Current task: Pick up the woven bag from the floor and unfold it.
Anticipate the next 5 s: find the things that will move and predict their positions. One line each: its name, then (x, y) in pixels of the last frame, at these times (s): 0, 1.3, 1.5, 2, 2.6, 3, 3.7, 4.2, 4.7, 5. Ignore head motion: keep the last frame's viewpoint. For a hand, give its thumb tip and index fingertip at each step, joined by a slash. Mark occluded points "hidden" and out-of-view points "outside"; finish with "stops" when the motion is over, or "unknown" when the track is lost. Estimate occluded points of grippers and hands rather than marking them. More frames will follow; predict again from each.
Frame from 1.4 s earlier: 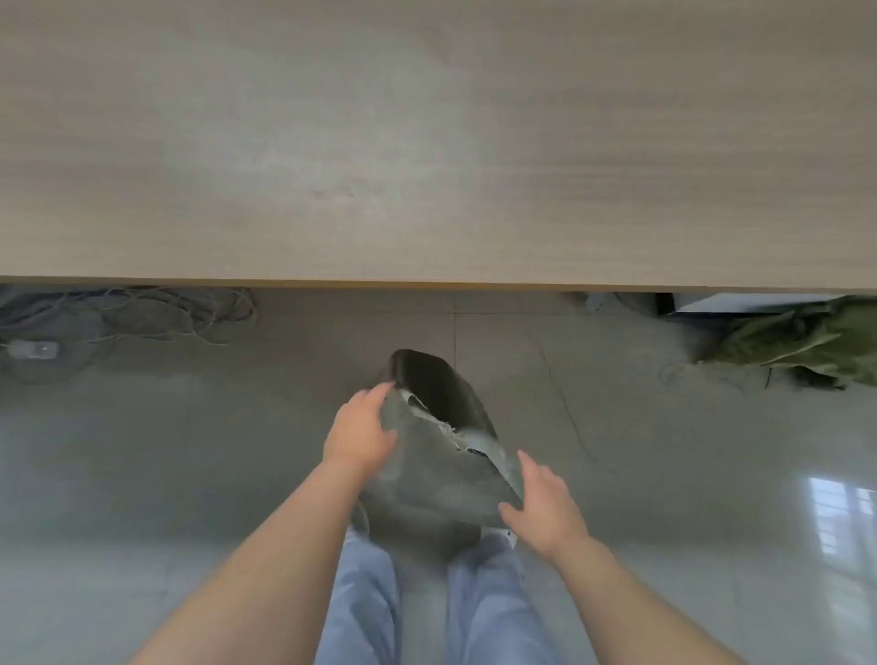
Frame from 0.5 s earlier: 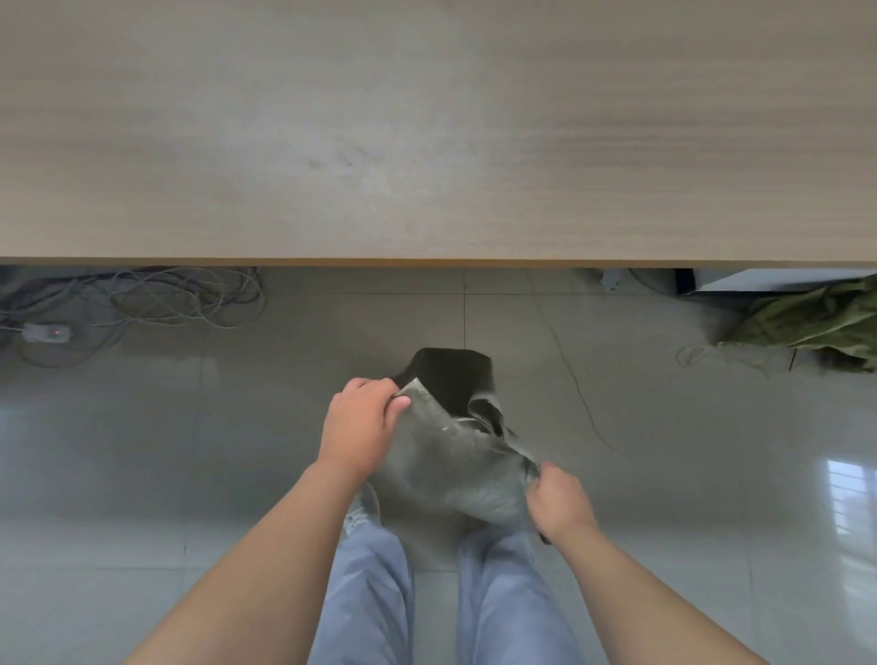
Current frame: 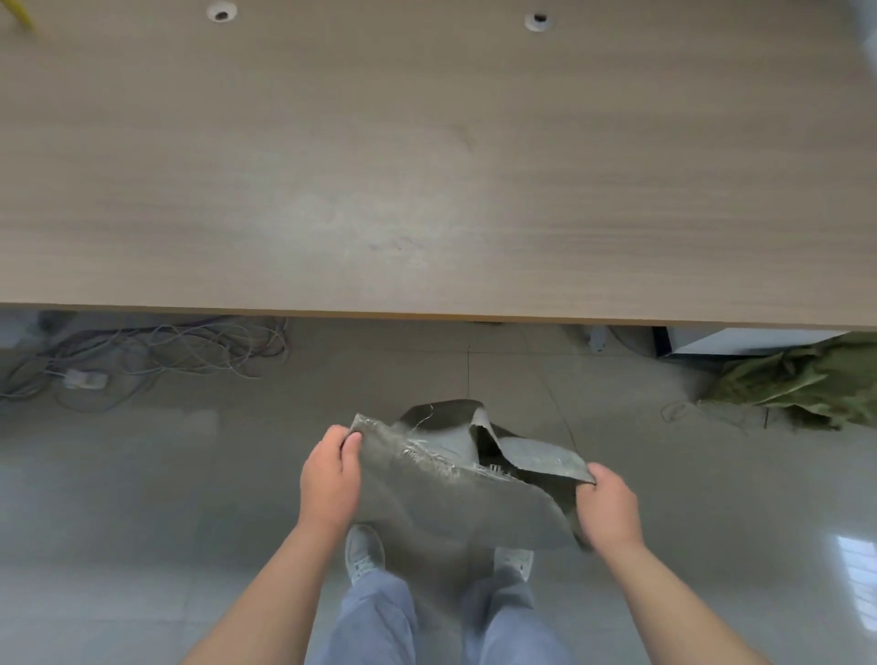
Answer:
gray-green woven bag: (459, 487) (146, 354) hidden hidden hidden outside outside outside outside outside
right hand: (593, 498)/(580, 497) outside unknown

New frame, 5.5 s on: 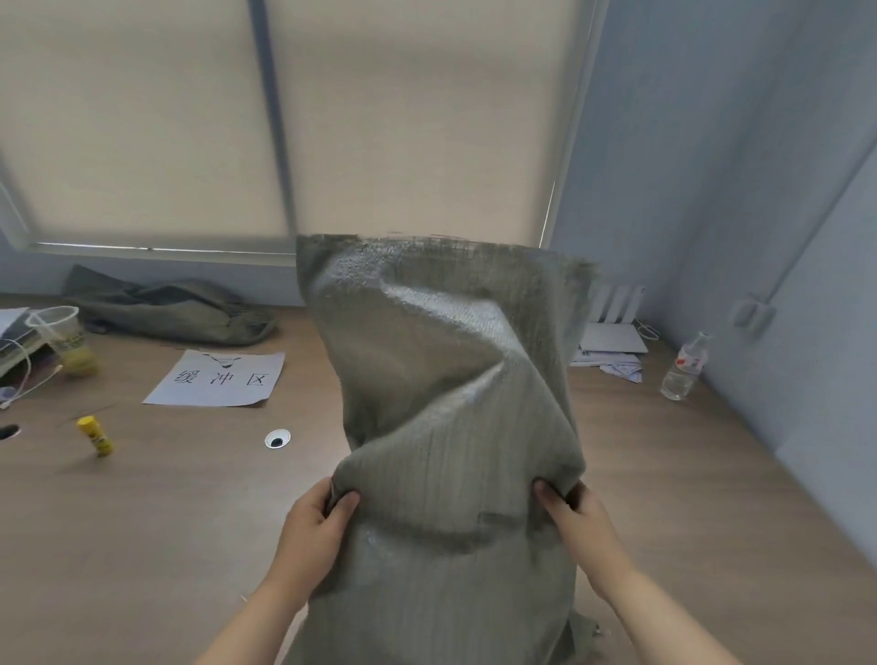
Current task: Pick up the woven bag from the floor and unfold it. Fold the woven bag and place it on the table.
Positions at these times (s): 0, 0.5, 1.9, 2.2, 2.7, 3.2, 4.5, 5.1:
gray-green woven bag: (452, 459) (445, 543) (437, 563) (430, 571) (439, 537) (471, 457) (465, 337) (440, 354)
left hand: (352, 497)/(359, 503) (356, 529)/(364, 541) outside/(363, 578) outside/(336, 652) (307, 625)/(313, 618) (323, 397)/(296, 414) (304, 124)/(290, 161) (323, 178)/(327, 190)
right hand: (535, 487)/(533, 478) (496, 519)/(497, 506) outside/(528, 602) outside/(532, 638) (599, 576)/(596, 587) (633, 386)/(637, 413) (639, 97)/(653, 110) (594, 146)/(594, 165)

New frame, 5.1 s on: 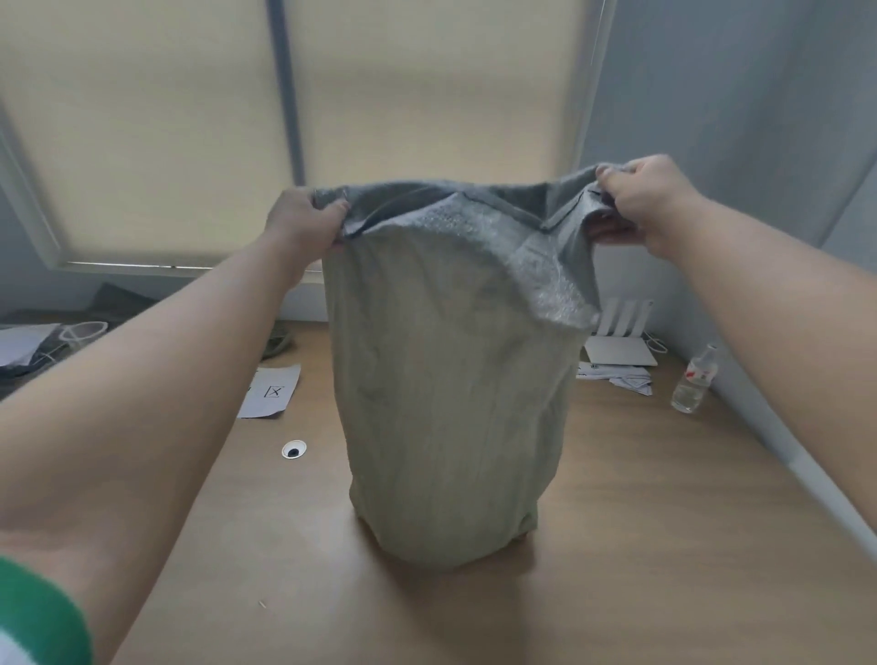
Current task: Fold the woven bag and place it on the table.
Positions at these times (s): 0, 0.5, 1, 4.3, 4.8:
gray-green woven bag: (455, 363) (437, 379) (434, 370) hidden hidden
left hand: (347, 202)/(351, 213) (347, 311)/(339, 250) (292, 236)/(302, 224) unknown
right hand: (597, 171)/(597, 188) (553, 263)/(545, 223) (577, 217)/(577, 224) unknown

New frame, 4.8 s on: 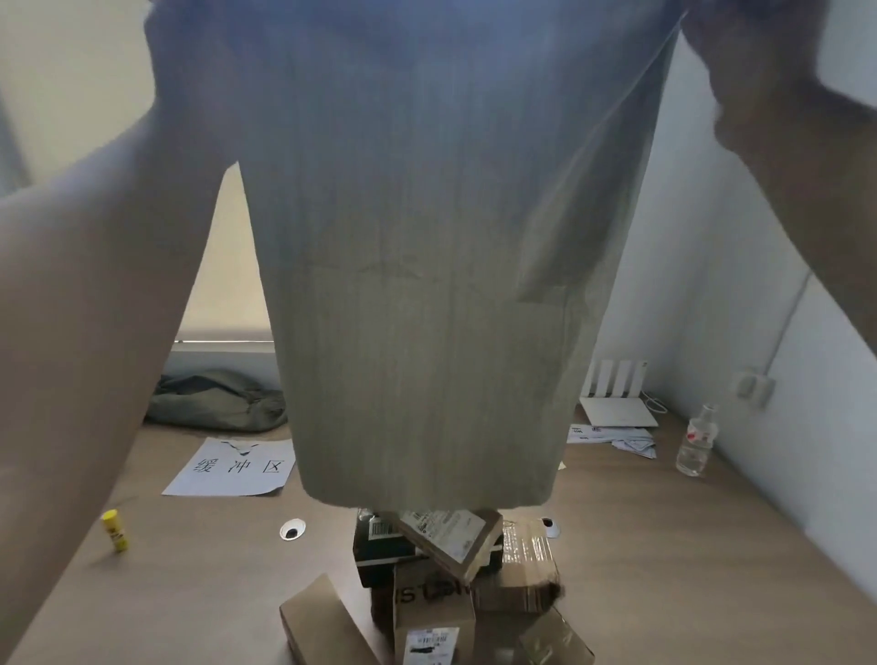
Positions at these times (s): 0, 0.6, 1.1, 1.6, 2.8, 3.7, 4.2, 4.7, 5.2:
gray-green woven bag: hidden (434, 325) (431, 341) (444, 344) (443, 403) (429, 404) (455, 397) (478, 413) (450, 430)

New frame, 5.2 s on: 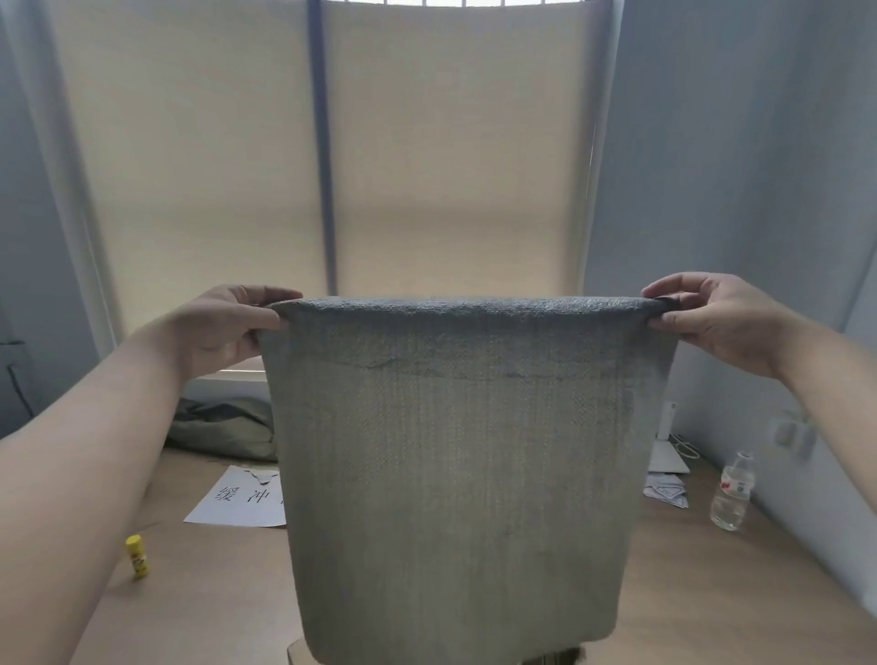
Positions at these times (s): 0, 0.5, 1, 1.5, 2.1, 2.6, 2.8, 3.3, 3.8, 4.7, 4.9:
gray-green woven bag: (459, 473) (482, 421) (503, 405) (459, 456) (454, 428) (505, 419) (499, 429) (502, 458) (490, 383) (516, 425) (514, 431)
left hand: (285, 330)/(305, 302) (296, 282)/(297, 275) (292, 234)/(297, 233) (291, 256)/(297, 260) (315, 288)/(315, 307) (313, 301)/(329, 304) (313, 300)/(323, 314) (316, 355)/(325, 317) (308, 293)/(314, 292) (337, 327)/(337, 331) (344, 395)/(346, 367)
right hand: (653, 345)/(641, 303) (662, 264)/(664, 261) (711, 208)/(695, 221) (647, 301)/(631, 305) (637, 313)/(627, 306) (682, 277)/(668, 279) (672, 286)/(681, 286) (666, 339)/(660, 306) (672, 304)/(674, 300) (689, 285)/(676, 290) (695, 282)/(676, 287)

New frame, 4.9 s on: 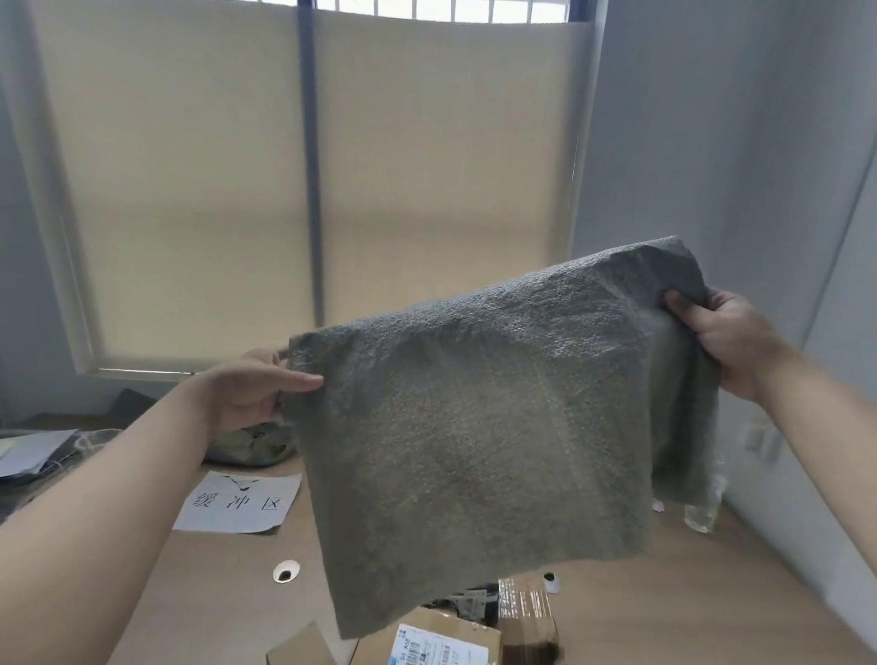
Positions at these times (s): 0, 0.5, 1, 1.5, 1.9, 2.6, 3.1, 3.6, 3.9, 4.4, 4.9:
gray-green woven bag: (496, 432) (489, 413) (486, 377) (496, 361) (480, 355) (493, 389) (509, 441) (635, 496) (702, 543) (732, 613) (715, 637)
left hand: (332, 396)/(333, 369) (302, 318)/(307, 317) (315, 347)/(329, 329) (305, 295)/(311, 294) (296, 306)/(303, 306) (331, 374)/(327, 368) (361, 375)/(363, 380) (486, 406)/(479, 407) (555, 432)/(545, 432) (623, 474)/(619, 463) (627, 501)/(626, 494)
right hand: (665, 292)/(648, 297) (651, 298)/(653, 308) (648, 352)/(648, 323) (675, 289)/(657, 295) (653, 324)/(641, 320) (661, 371)/(651, 370) (653, 437)/(664, 451) (816, 531)/(807, 546) outside/(869, 605) outside outside

